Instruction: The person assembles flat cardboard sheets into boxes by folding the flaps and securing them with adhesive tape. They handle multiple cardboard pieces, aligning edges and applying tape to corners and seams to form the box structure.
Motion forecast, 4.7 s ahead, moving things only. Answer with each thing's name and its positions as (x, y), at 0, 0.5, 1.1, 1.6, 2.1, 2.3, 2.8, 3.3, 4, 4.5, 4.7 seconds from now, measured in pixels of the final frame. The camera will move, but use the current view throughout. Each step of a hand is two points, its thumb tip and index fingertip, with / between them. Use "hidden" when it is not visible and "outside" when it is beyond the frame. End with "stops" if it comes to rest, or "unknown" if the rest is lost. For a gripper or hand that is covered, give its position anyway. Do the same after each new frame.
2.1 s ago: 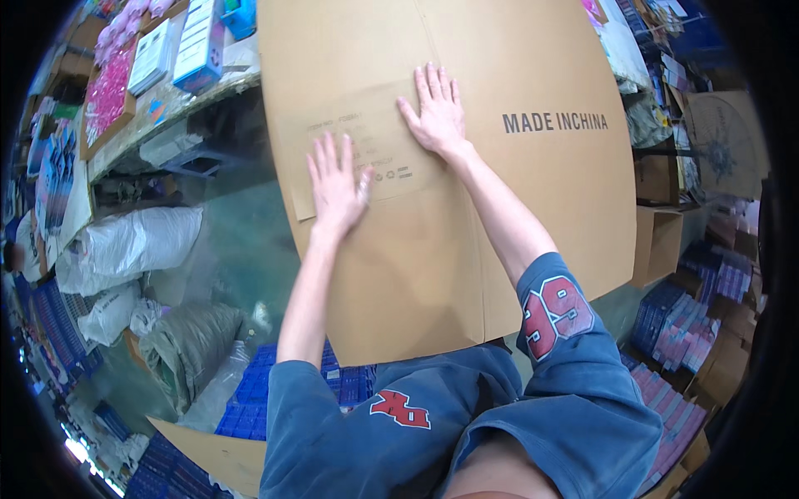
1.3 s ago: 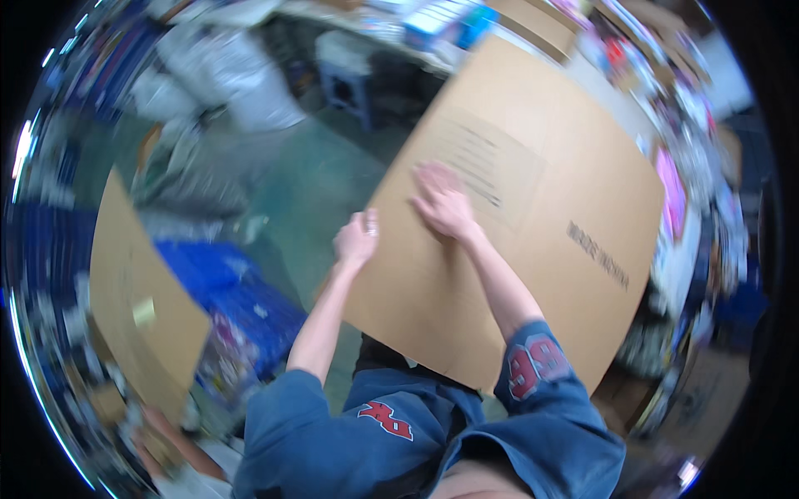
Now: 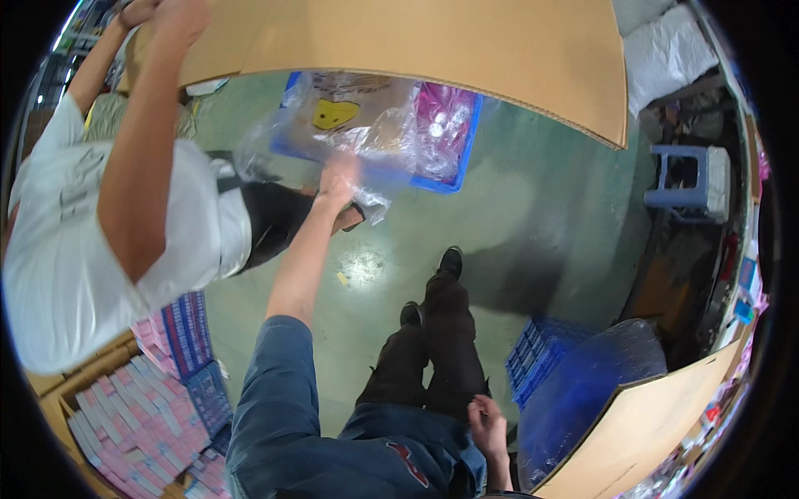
brown printed TOYS label: hidden hidden (364, 126) (435, 491) outside outside outside outside outside outside outside
yellow backing paper: hidden hidden (369, 127) (440, 492) hidden hidden hidden hidden hidden hidden hidden
left hand: (349, 171)/(352, 156) (343, 141)/(346, 131) (348, 148)/(336, 143) (366, 481)/(371, 470) outside outside outside unknown
right hand: (472, 405)/(477, 398) (465, 403)/(467, 398) (409, 430)/(414, 424) (447, 465)/(429, 432) outside outside outside outside outside outside outside

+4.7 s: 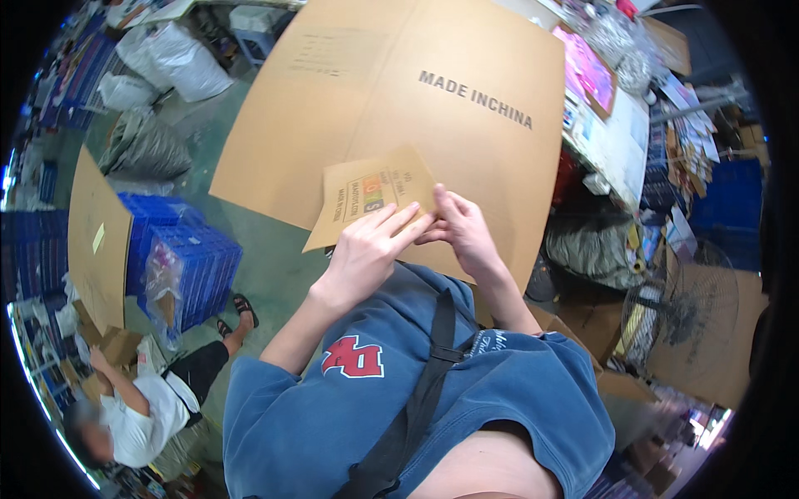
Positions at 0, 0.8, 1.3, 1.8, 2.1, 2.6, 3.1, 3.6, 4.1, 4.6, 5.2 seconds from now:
brown printed TOYS label: (372, 197) (370, 202) (378, 201) (376, 199) (373, 189) (374, 192) (383, 184) (385, 187) (386, 187) (386, 186) (311, 228)
left hand: (386, 245)/(424, 213) (407, 255)/(425, 229) (393, 257)/(418, 225) (391, 252)/(412, 223) (373, 237)/(402, 207) (380, 240)/(407, 213) (383, 238)/(404, 209) (382, 234)/(406, 205) (384, 231)/(407, 202) (386, 230)/(409, 201) (346, 255)/(343, 225)
right hand: (441, 187)/(425, 208) (439, 223)/(426, 231) (440, 237)/(428, 241) (434, 240)/(429, 248) (446, 227)/(431, 232) (435, 230)/(428, 238) (429, 239)/(417, 240) (428, 238)/(417, 240) (440, 231)/(433, 238) (438, 230)/(432, 238) (392, 225)/(387, 236)

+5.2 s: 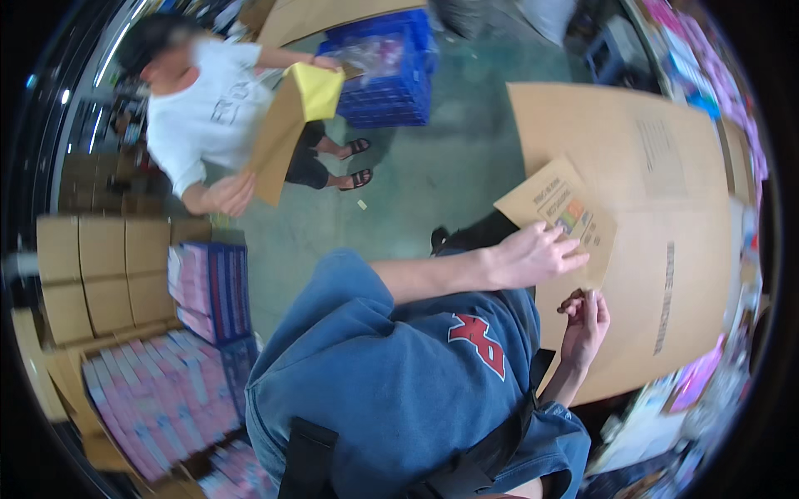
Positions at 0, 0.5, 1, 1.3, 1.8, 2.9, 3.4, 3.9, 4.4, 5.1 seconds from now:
brown printed TOYS label: (564, 221) (384, 197) (293, 243) (248, 259) (194, 245) (153, 201) (146, 169) (139, 154) (140, 137) (144, 137)
yellow backing paper: hidden hidden (296, 228) (248, 245) (194, 235) (154, 188) (146, 162) (139, 147) (140, 133) (146, 132)
left hand: (555, 263)/(579, 251) (390, 235)/(401, 202) (294, 268)/(286, 241) (253, 277)/(239, 261) (198, 257)/(190, 250) (155, 207)/(151, 201) (146, 174)/(144, 170) (139, 157)/(135, 155) (139, 145)/(136, 142) (143, 141)/(142, 135)
right hand: (592, 293)/(579, 291) (439, 221)/(433, 228) (295, 245)/(296, 247) (252, 260)/(256, 264) (195, 246)/(198, 251) (153, 199)/(155, 202) (147, 169)/(148, 169) (139, 152)/(142, 155) (142, 137)/(143, 139) (148, 130)/(148, 133)

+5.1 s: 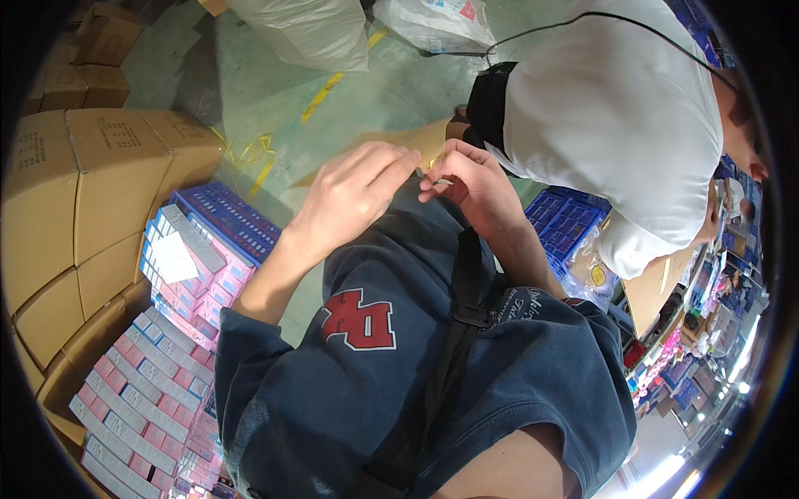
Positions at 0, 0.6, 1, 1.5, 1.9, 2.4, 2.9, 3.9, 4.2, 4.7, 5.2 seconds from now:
brown printed TOYS label: (393, 145) (417, 149) (399, 132) (394, 127) (377, 115) (243, 47) (151, 44) (137, 96) (122, 152) (126, 161) (139, 167)
yellow backing paper: (432, 163) (424, 159) (416, 110) (398, 130) (405, 98) (263, 9) outside outside outside outside outside
left hand: (391, 182)/(410, 159) (379, 181)/(406, 157) (361, 170)/(383, 141) (371, 161)/(381, 136) (333, 138)/(332, 131) (199, 58)/(206, 62) (127, 87)/(125, 94) (85, 169)/(76, 176) (84, 189)/(80, 206) (97, 201)/(90, 224) (117, 205)/(117, 231)
right hand: (439, 158)/(429, 162) (433, 156)/(419, 159) (437, 151)/(421, 151) (412, 143)/(399, 143) (346, 147)/(345, 138) (355, 29)/(352, 34) outside outside outside outside outside

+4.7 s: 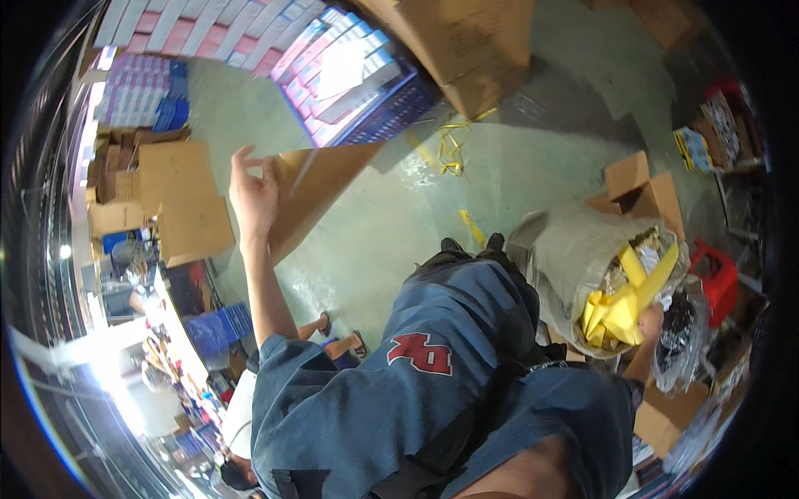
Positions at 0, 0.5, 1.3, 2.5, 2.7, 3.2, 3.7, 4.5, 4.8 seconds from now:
brown printed TOYS label: (310, 187) (291, 221) (246, 319) (156, 283) (154, 291) (166, 320) (172, 343) (167, 345) (165, 335)
yellow backing paper: (655, 277) (642, 294) hidden hidden hidden hidden hidden hidden hidden
left hand: (269, 159)/(252, 147) (259, 202)/(246, 193) (204, 317)/(207, 303) (169, 278)/(159, 295) (165, 295)/(158, 307) (169, 329)/(169, 331) (178, 365)/(180, 361) (175, 361)/(177, 358) (169, 349)/(173, 350)
right hand: (643, 301)/(644, 310) (582, 224)/(587, 211) (231, 297)/(236, 282) (155, 271)/(155, 278) (155, 278)/(155, 284) (155, 279)/(160, 282) (160, 328)/(166, 330) (158, 331)/(160, 334) (158, 325)/(160, 325)

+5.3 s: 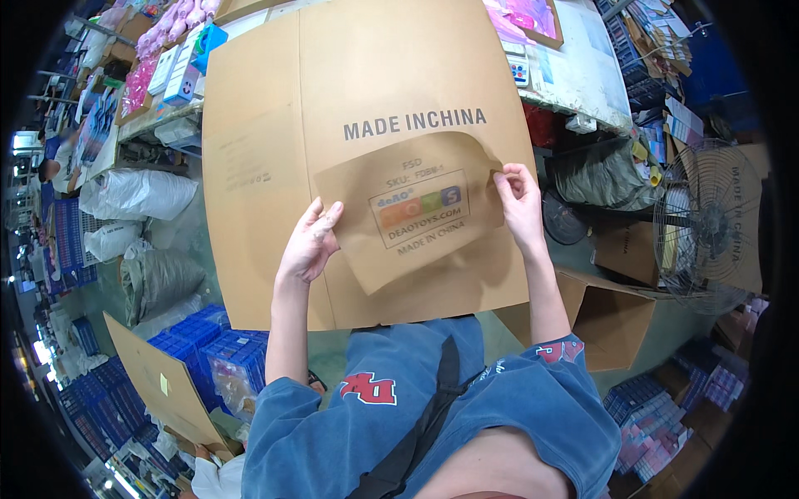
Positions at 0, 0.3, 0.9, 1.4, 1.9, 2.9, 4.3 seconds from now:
brown printed TOYS label: (416, 210) (416, 179) (408, 117) (401, 79) (405, 116) (410, 114) (413, 117)
left hand: (336, 206)/(337, 188) (356, 180)/(337, 158) (338, 122)/(300, 106) (327, 94)/(319, 89) (336, 114)/(327, 105) (340, 117)/(337, 99) (347, 124)/(342, 105)
right hand: (496, 174)/(498, 173) (495, 153)/(495, 149) (478, 96)/(500, 85) (470, 79)/(485, 73) (473, 97)/(479, 94) (473, 102)/(468, 83) (474, 104)/(466, 84)

